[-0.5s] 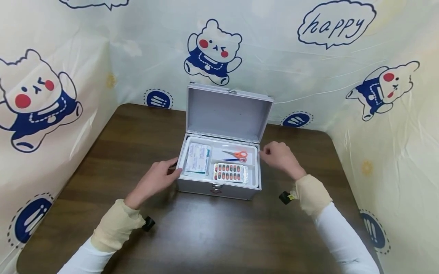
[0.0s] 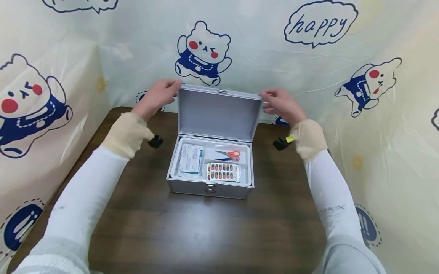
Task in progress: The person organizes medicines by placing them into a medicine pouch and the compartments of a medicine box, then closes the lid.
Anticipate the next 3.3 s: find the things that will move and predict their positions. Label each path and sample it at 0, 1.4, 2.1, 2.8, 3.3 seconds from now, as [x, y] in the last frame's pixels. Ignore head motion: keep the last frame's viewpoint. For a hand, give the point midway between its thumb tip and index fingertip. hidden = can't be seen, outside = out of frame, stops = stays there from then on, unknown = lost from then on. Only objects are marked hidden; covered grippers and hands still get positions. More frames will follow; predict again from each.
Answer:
silver medicine box lid: [219, 113] [215, 146] [215, 146] [215, 145] hidden
left hand: [175, 86] [176, 164] stops
right hand: [255, 93] [226, 172] [207, 172] [206, 170] unknown

